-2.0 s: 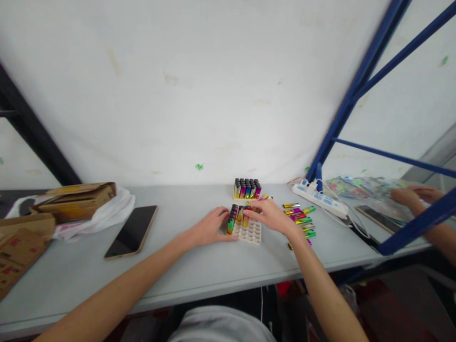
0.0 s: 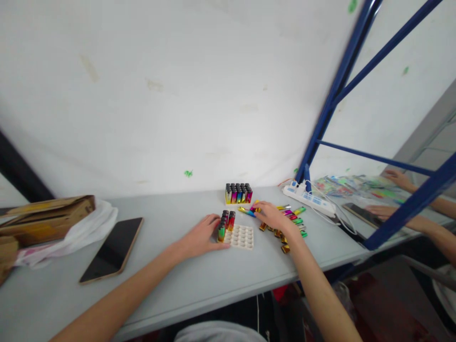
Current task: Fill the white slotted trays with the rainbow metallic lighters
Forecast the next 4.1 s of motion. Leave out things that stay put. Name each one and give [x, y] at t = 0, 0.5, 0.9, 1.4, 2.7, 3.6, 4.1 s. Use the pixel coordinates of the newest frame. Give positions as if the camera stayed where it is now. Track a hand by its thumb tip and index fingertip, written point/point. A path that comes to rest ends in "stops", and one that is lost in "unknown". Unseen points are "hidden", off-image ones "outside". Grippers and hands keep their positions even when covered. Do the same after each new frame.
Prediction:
red-gold metallic lighter: hidden [266, 222] [259, 219] [249, 212] [248, 210] [240, 217] [231, 224]
right hand: [255, 213]/[251, 210] [272, 215]/[267, 213] [265, 222]/[263, 219] [249, 205]/[246, 206] [238, 206]/[244, 218] [236, 208]/[238, 214] [232, 226]/[237, 223]

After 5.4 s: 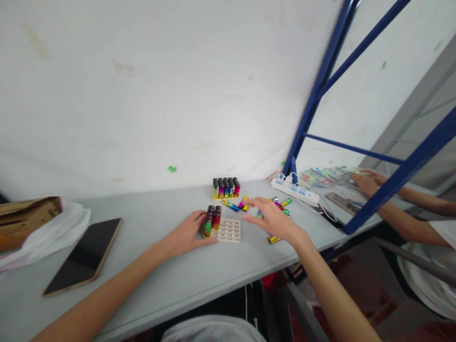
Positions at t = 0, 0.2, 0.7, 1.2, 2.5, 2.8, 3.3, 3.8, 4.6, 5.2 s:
silver-gold metallic lighter: hidden hidden hidden hidden [235, 206] [234, 208] [234, 206] [229, 210] [215, 225] [216, 225]
right hand: [242, 219]/[242, 209] [267, 231]/[266, 209] [262, 213]/[261, 202] [273, 216]/[268, 214] [234, 192]/[237, 211] [230, 196]/[235, 212] [232, 193]/[232, 210] [220, 206]/[225, 208] [209, 225]/[219, 228] [232, 208]/[238, 214]

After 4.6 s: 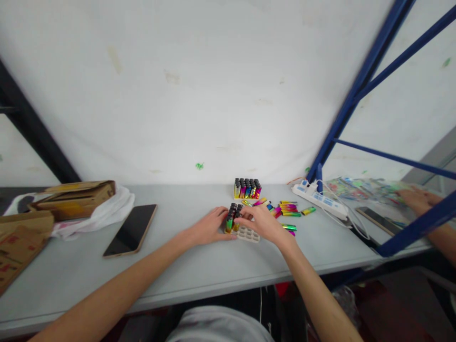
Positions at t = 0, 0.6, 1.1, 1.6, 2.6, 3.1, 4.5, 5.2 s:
green-gold metallic lighter: [289, 227] [285, 225] [282, 224] [275, 204] [259, 205] [257, 206] [235, 223] [235, 225]
right hand: [232, 220]/[240, 225] [255, 208]/[259, 214] [287, 228]/[287, 225] [273, 192]/[272, 197] [251, 200]/[255, 210] [248, 202]/[251, 210] [233, 226]/[242, 232] [276, 228]/[275, 227]

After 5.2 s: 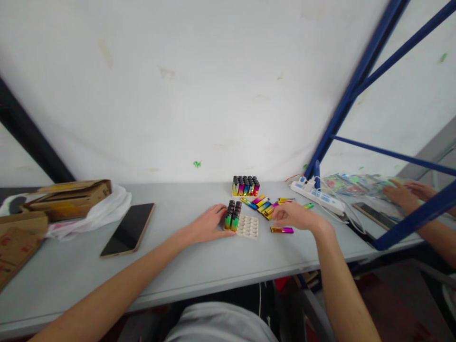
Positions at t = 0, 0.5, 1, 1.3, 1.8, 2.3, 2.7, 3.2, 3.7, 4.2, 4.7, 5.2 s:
magenta-gold metallic lighter: [282, 230] [280, 219] [262, 197] [257, 196] [260, 203] [258, 203] [253, 199] [245, 210] stops
blue-gold metallic lighter: [251, 204] [251, 204] [251, 204] [251, 204] [251, 204] [251, 204] [251, 204] [251, 204] [251, 204] [251, 204] [253, 204] [262, 194]
right hand: [274, 225]/[274, 224] [273, 218]/[274, 216] [260, 192]/[258, 198] [253, 191]/[250, 195] [249, 195]/[256, 209] [249, 197]/[255, 209] [246, 197]/[247, 206] [242, 203]/[249, 213] [242, 212]/[248, 217] [252, 206]/[247, 199] [255, 208]/[249, 201] [265, 188]/[260, 186]

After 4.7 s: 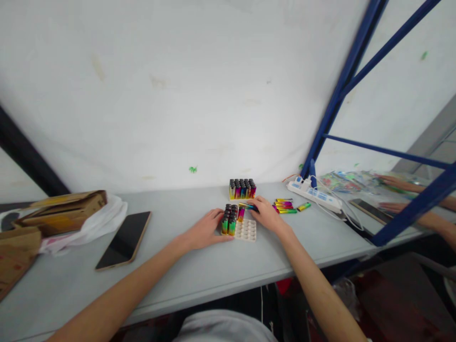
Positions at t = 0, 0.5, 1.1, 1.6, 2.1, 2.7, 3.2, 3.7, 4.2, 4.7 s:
blue-gold metallic lighter: [250, 206] [257, 196] [256, 198] [257, 199] [252, 207] [244, 219] [240, 218] stops
right hand: [252, 210]/[246, 204] [260, 190]/[256, 188] [252, 190]/[254, 202] [251, 194]/[256, 206] unknown

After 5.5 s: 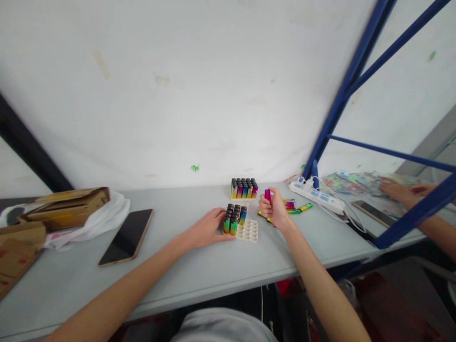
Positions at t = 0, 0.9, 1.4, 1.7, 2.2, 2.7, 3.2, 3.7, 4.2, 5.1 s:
magenta-gold metallic lighter: [268, 198] [256, 204] [257, 199] [252, 219] [243, 220] stops
silver-gold metallic lighter: hidden hidden hidden hidden hidden hidden [263, 208] [259, 204] [261, 195] [257, 203]
right hand: [267, 184]/[269, 202] [254, 194]/[258, 208] [256, 187]/[249, 196] [246, 210]/[249, 211] [242, 217]/[245, 215] [240, 216]/[244, 213] [269, 205]/[265, 201] [263, 205]/[260, 205] [260, 188]/[262, 196] [254, 189]/[259, 206]

